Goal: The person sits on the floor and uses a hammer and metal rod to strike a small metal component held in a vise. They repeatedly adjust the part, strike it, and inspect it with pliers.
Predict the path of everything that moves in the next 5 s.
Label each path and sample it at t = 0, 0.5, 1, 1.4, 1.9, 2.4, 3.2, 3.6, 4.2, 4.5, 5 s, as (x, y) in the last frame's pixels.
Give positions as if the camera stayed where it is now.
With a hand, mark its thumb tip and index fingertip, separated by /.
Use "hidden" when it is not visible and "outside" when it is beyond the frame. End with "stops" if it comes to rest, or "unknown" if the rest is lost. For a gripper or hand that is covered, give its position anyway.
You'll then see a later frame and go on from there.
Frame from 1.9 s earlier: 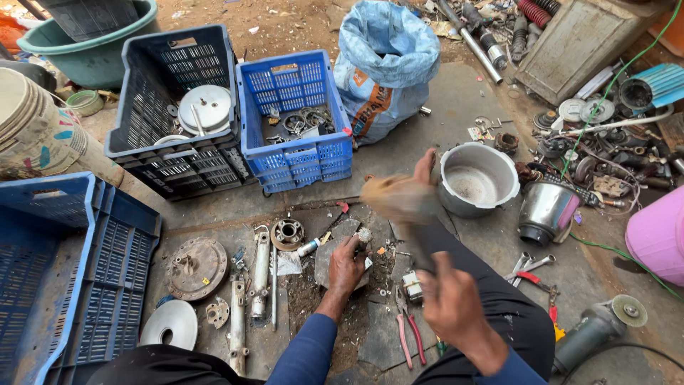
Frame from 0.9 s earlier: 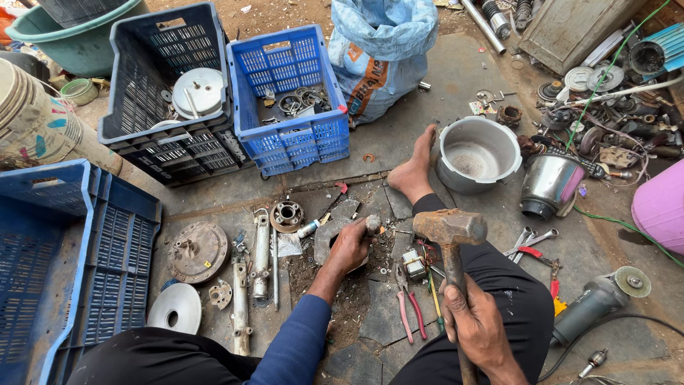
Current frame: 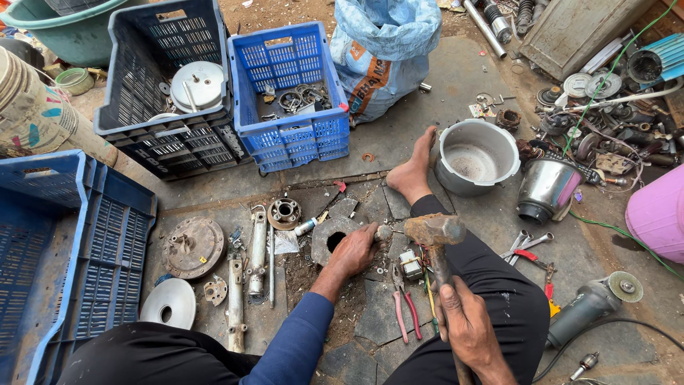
sledge hammer: (440, 264) (467, 259) (450, 266) (452, 262) (413, 255) (403, 255) (475, 242) (405, 252) (410, 244) (432, 257) (424, 266)
metal punch rod: (382, 234) (368, 224) (373, 224) (378, 227) (380, 232) (378, 228) (369, 234) (370, 232) (361, 216) (349, 202) (347, 211)
left hand: (385, 242)/(373, 233) (371, 234)/(369, 231) (374, 236)/(372, 227) (376, 239)/(374, 228) (377, 239)/(378, 231) (369, 241)/(379, 221) (368, 242)/(373, 225) (367, 240)/(376, 224) (363, 230)/(364, 223) (365, 215)/(351, 216) (362, 224)/(348, 222)
right hand: (446, 284)/(430, 293) (472, 278)/(455, 281) (456, 286)/(444, 300) (460, 281)/(444, 290) (420, 265)/(423, 272) (414, 268)/(422, 275) (482, 277)/(462, 287) (411, 269)/(412, 280) (423, 270)/(416, 289) (440, 274)/(427, 297) (432, 282)/(420, 304)

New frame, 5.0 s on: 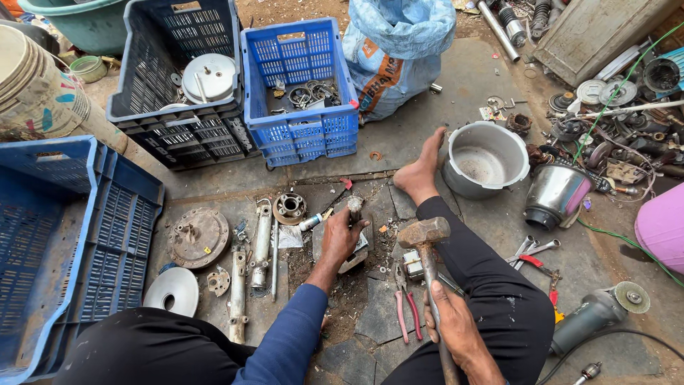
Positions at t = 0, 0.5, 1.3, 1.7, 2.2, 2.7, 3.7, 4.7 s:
sledge hammer: (430, 265) (426, 262) (400, 235) (402, 255) (424, 251) (443, 238) (402, 255) (380, 275)
metal punch rod: (354, 207) (355, 211) (367, 222) (369, 232) (356, 216) (364, 224) (357, 216) (338, 216)
left hand: (368, 222)/(355, 219) (371, 224)/(356, 220) (363, 239)/(369, 222) (363, 243)/(369, 219) (367, 227)/(361, 220) (369, 236)/(365, 228) (362, 230)/(358, 225) (347, 222)/(337, 217)
right hand: (438, 282)/(424, 304) (434, 277)/(421, 300) (413, 264)/(417, 273) (403, 263)/(406, 274) (423, 266)/(415, 287) (455, 266)/(434, 280) (406, 275)/(397, 294) (367, 282)/(375, 291)

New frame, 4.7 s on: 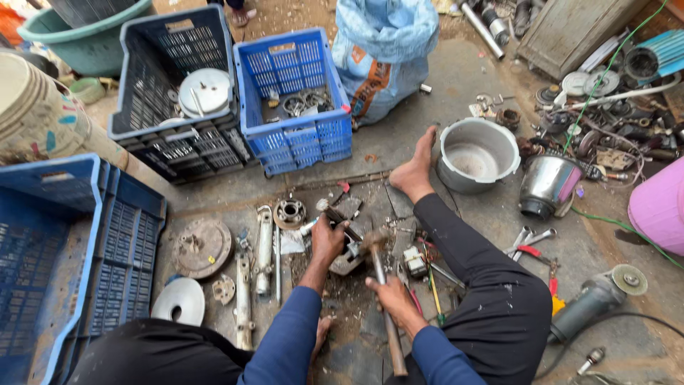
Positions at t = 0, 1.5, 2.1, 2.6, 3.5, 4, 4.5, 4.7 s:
sledge hammer: (381, 273) (381, 287) stops
metal punch rod: (336, 217) (302, 285) stops
small square metal component: (354, 250) (350, 233) (381, 194) (390, 193) (408, 195) (405, 200) (354, 249) (353, 251)
left hand: (346, 223)/(336, 220) (350, 239)/(345, 230) (368, 203)/(384, 199) (377, 199)/(395, 193) (409, 219)/(401, 189) (402, 222)/(400, 193) (358, 261)/(347, 243) (358, 267)/(345, 247)
right hand: (368, 281)/(377, 289) (401, 159)/(432, 125) (400, 160)/(430, 128) (399, 163)/(431, 127) (396, 164)/(429, 128) (398, 163)/(430, 128) stops

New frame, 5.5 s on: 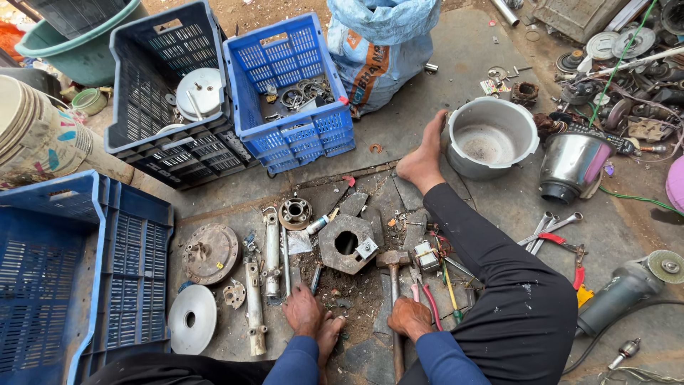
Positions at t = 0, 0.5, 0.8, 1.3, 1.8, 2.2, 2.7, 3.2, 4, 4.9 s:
sledge hammer: (395, 287) (395, 287) (396, 287) (396, 286) (397, 286) (394, 286) (390, 284) (409, 268) (397, 259) (410, 229)
metal punch rod: (315, 280) (296, 260) (315, 217) (339, 230) (335, 240) (338, 240) (343, 238) (346, 235) (352, 233) (360, 236)
left hand: (317, 298)/(300, 285) (298, 268)/(291, 268) (324, 224)/(325, 219) (353, 236)/(354, 228) (353, 241)/(352, 235) (353, 240)/(352, 235) (359, 241)/(358, 237) (362, 242)/(364, 237) (366, 241)/(370, 241) (367, 242)/(375, 238)
right hand: (409, 150)/(442, 112) (410, 151)/(442, 111) (409, 150)/(442, 112) (411, 151)/(444, 111) (410, 149)/(446, 108) (405, 140)/(444, 103) (379, 295)/(385, 299) (400, 302)/(403, 293) (410, 288)/(415, 245) (433, 262)/(432, 216)

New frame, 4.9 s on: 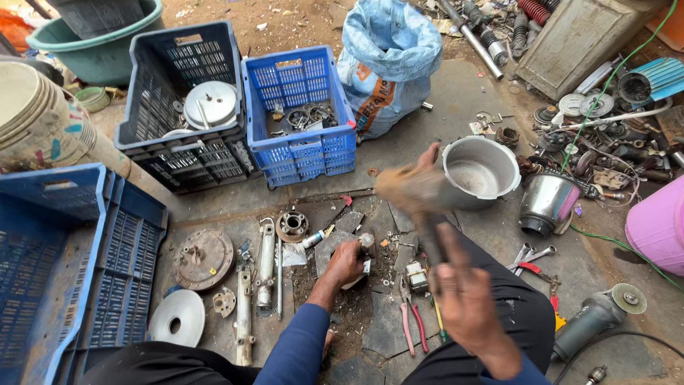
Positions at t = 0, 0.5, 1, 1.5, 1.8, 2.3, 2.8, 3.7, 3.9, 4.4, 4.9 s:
sledge hammer: (427, 227) (443, 222) (449, 214) (429, 219) (403, 263) (387, 321) (369, 325) (380, 328) stops
metal punch rod: (364, 243) (359, 242) (362, 240) (361, 238) (363, 252) (279, 218) (285, 275) (310, 307) stops
small square metal component: (366, 266) (366, 266) (366, 266) (366, 266) (366, 266) (366, 266) (366, 266) (374, 255) (381, 261) (389, 283) (374, 340)
small metal cover piece: hidden hidden hidden hidden hidden hidden hidden hidden (310, 188) (390, 185) (344, 243)
left hand: (361, 255)/(369, 251) (358, 256)/(368, 252) (357, 257)/(367, 251) (355, 259)/(363, 252) (357, 260)/(365, 253) (294, 237)/(284, 229) (271, 281)/(268, 279) (287, 224)/(283, 209) (308, 191)/(309, 182) (382, 187)/(396, 181) (346, 242)/(350, 238)
right hand: (436, 265)/(438, 225) (449, 270)/(454, 230) (460, 268)/(466, 229) (444, 275)/(446, 235) (411, 278)/(410, 251) (372, 338)/(376, 343) (351, 353)/(357, 362) (370, 275)/(359, 259) (374, 282)/(368, 263) (379, 297)/(378, 279) (379, 350)/(366, 344)

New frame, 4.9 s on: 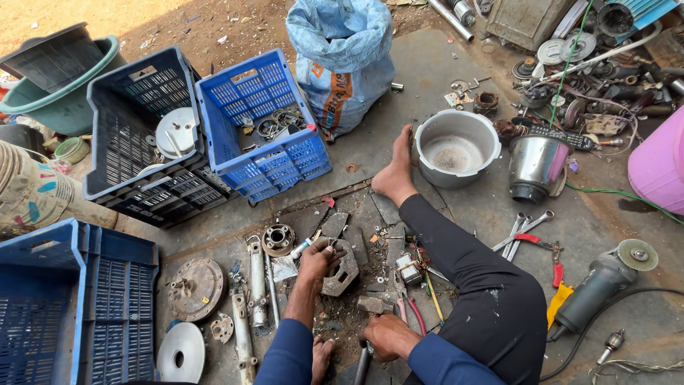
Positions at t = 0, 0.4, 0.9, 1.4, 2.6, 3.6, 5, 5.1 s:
small square metal component: (366, 344) (373, 291) (386, 260) (476, 291) outside (390, 252) (407, 244) (411, 245)
small metal cover piece: (329, 247) (346, 253) (382, 265) (428, 279) hidden hidden hidden hidden
left hand: (330, 246)/(335, 241) (342, 250)/(344, 250) (385, 262)/(387, 262) (416, 279)/(410, 268) (350, 302)/(360, 291) (394, 264)/(403, 237) (417, 260)/(409, 227) (411, 256)/(412, 226)
right hand: (380, 350)/(366, 346) (369, 296)/(369, 289) (391, 260)/(393, 254) (465, 292)/(469, 279) outside (400, 253)/(401, 232) (418, 243)/(421, 226) (416, 245)/(421, 229)

